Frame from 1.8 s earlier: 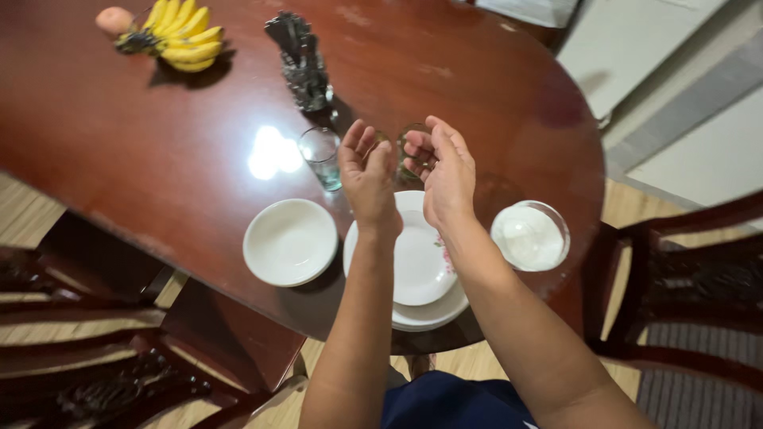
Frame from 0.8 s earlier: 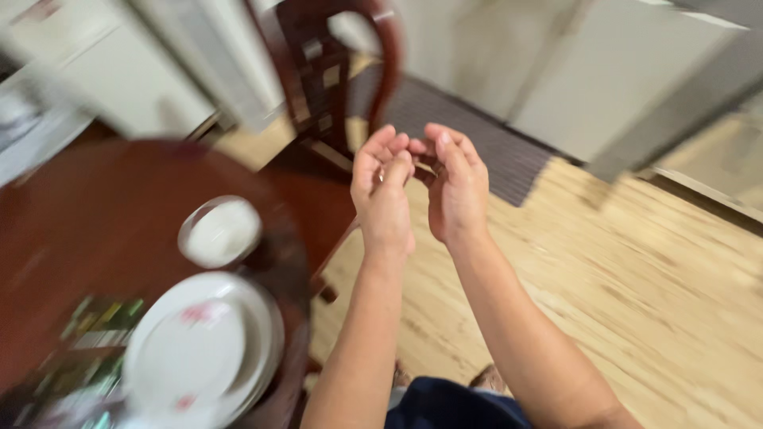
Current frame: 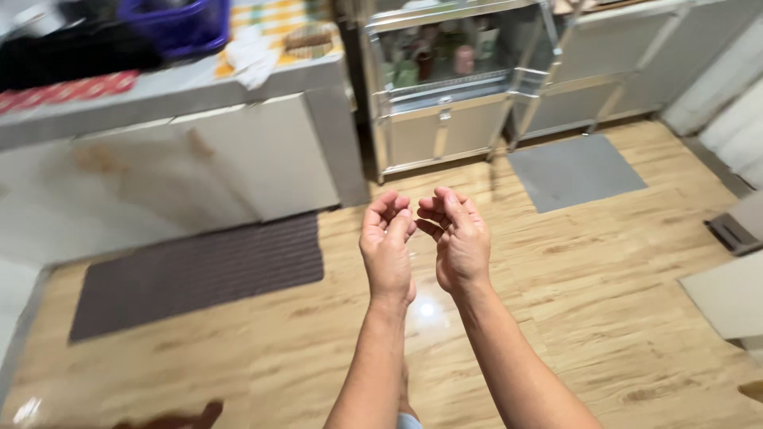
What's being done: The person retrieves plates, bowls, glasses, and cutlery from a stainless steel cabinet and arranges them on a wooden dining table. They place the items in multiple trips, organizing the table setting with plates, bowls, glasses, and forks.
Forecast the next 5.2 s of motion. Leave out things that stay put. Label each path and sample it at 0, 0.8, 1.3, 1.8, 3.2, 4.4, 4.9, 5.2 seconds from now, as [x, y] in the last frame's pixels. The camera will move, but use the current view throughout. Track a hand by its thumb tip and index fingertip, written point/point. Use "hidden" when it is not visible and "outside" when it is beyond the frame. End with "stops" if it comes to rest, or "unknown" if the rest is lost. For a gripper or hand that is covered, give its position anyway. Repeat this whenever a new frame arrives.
clear green-tinted glass: hidden [510, 63] [510, 63] [510, 63] [519, 26] [544, 2] [546, 8] [546, 14]
glass with yellow and green flowers: hidden hidden hidden hidden [486, 11] outside outside [524, 1]
left hand: [405, 211]/[397, 192] [522, 68]/[516, 58] [516, 43]/[509, 34] [505, 41]/[501, 33] [497, 15]/[480, 0] outside/[486, 2] [533, 6]/[508, 7] [538, 15]/[514, 14]
right hand: [453, 197]/[441, 192] [567, 53]/[560, 53] [541, 31]/[540, 29] [518, 34]/[520, 32] [510, 24]/[527, 8] outside [554, 3]/[532, 2] [554, 9]/[531, 11]

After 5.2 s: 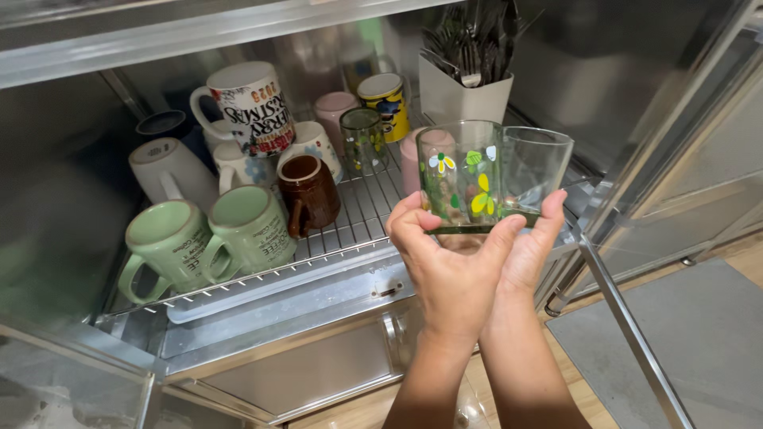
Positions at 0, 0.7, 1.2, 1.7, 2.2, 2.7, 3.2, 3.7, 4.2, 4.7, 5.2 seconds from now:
clear green-tinted glass: [531, 173] [520, 158] [518, 148] [494, 150] [454, 137] [414, 129] hidden hidden hidden hidden hidden
glass with yellow and green flowers: [461, 176] [466, 189] [471, 196] [458, 200] [431, 197] [391, 248] [227, 304] hidden hidden hidden hidden
glass with yellow and green flowers: [364, 139] [364, 139] [348, 137] [340, 133] [325, 193] [264, 249] hidden hidden hidden hidden hidden
left hand: [516, 224]/[433, 218] [381, 122]/[350, 116] [366, 153]/[325, 130] [367, 151]/[309, 113] [292, 245]/[322, 198] [235, 323]/[267, 243] unknown
right hand: [563, 190]/[490, 179] [543, 178]/[479, 150] [547, 177]/[479, 157] [527, 177]/[462, 165] [506, 172]/[434, 159] [475, 208]/[395, 212] [424, 161]/[276, 183] unknown

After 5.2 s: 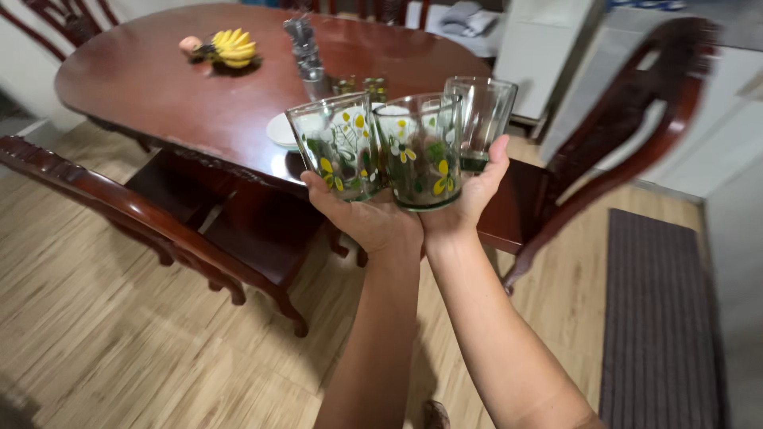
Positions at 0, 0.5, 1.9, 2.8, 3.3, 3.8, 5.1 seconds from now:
clear green-tinted glass: [480, 123] [369, 27] [340, 1] [335, 3] [330, 6] [330, 3] outside
glass with yellow and green flowers: [420, 151] [323, 37] [312, 7] [308, 12] [303, 13] outside outside
glass with yellow and green flowers: [337, 148] [268, 39] [294, 78] [299, 88] [273, 26] stops
left hand: [307, 181]/[331, 137] [244, 50]/[267, 38] [305, 87]/[281, 71] [304, 96]/[290, 78] [296, 7]/outside outside [304, 17]/outside
right hand: [504, 134]/[455, 107] [388, 38]/[346, 28] [356, 9]/[326, 7] [351, 13]/[322, 10] [346, 12]/[318, 12] [345, 10]/[318, 9] [340, 1]/outside

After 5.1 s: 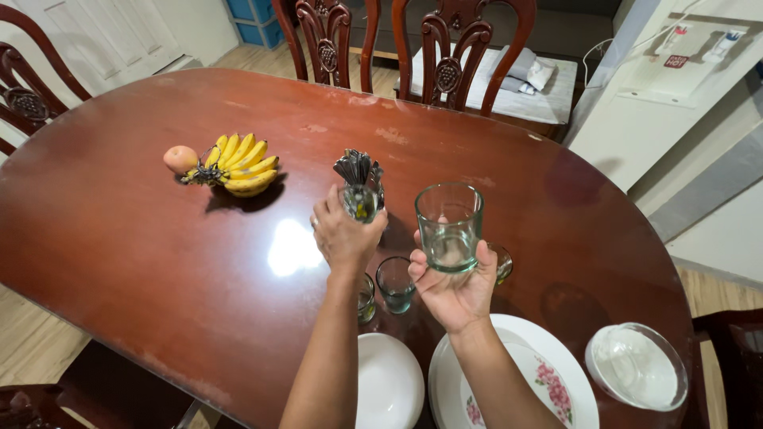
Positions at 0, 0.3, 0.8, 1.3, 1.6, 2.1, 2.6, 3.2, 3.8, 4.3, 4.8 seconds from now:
clear green-tinted glass: [449, 228] [436, 225] [431, 221] [423, 228] [417, 232] [410, 203] [408, 235] [408, 243] [403, 250] [412, 268] [412, 268]
glass with yellow and green flowers: [360, 204] [360, 227] [363, 245] [356, 252] [351, 256] stops
left hand: [382, 213]/[332, 186] [380, 244]/[337, 218] [381, 262]/[348, 236] [383, 217]/[359, 193] [443, 249]/[379, 176] [430, 218]/[385, 169] [425, 249]/[392, 222] [423, 256]/[388, 229] [404, 258]/[386, 231] [398, 265]/[394, 242] [509, 293]/[529, 274]
right hand: [485, 241]/[444, 223] [472, 236]/[429, 219] [465, 232]/[423, 216] [460, 235]/[419, 219] [450, 242]/[413, 227] [459, 237]/[453, 219] [451, 243]/[447, 225] [456, 243]/[451, 226] [479, 249]/[473, 229] [511, 248]/[501, 228] [733, 333]/[694, 297]

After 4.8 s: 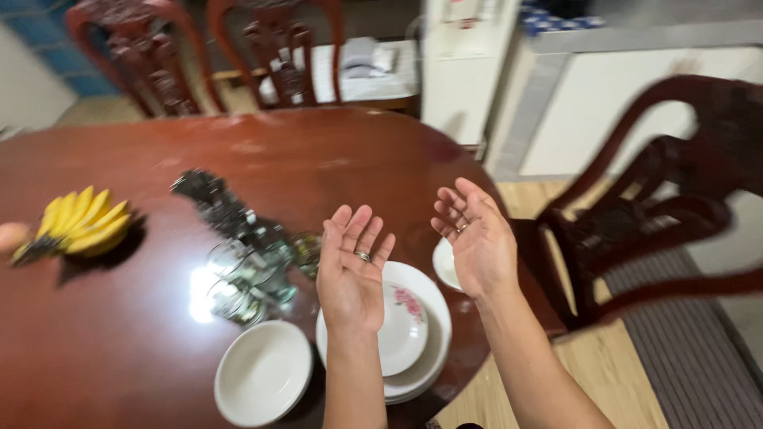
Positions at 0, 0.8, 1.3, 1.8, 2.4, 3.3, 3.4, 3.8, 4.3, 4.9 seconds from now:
left hand: [325, 228]/[348, 210] outside outside unknown
right hand: [477, 197]/[460, 184] outside unknown

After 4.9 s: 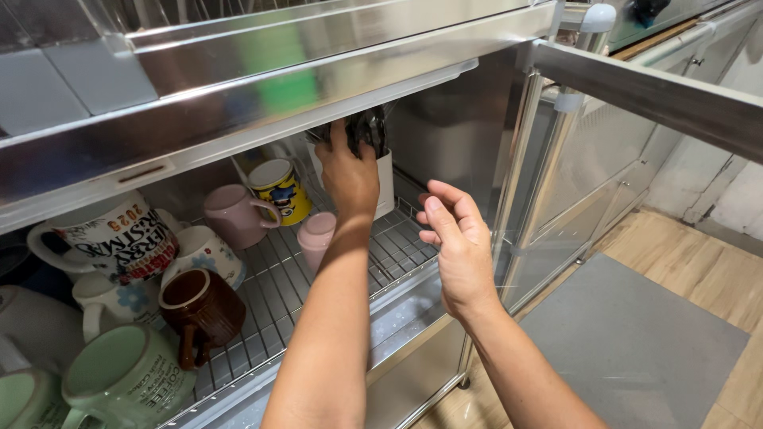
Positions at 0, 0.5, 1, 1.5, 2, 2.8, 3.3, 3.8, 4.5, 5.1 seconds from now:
bunch of metal forks: hidden [362, 123] [376, 153] [434, 190] [457, 191] [469, 193] [469, 196] [471, 212] [479, 213] [442, 218]
left hand: [363, 143]/[336, 115] [357, 121]/[350, 113] [371, 157]/[370, 140] [443, 207]/[429, 178] [374, 126]/[357, 98] [374, 141]/[380, 123] [442, 202]/[448, 185] [400, 118]/[391, 108] [396, 131]/[388, 99] [388, 237]/[393, 211]
right hand: [434, 201]/[430, 185] [428, 203]/[425, 186] [414, 209]/[428, 176] [425, 214]/[417, 189] [437, 211]/[429, 207] [408, 229]/[442, 181] [430, 216]/[434, 217] [431, 214]/[449, 237] [436, 215]/[448, 236] [385, 245]/[392, 221]

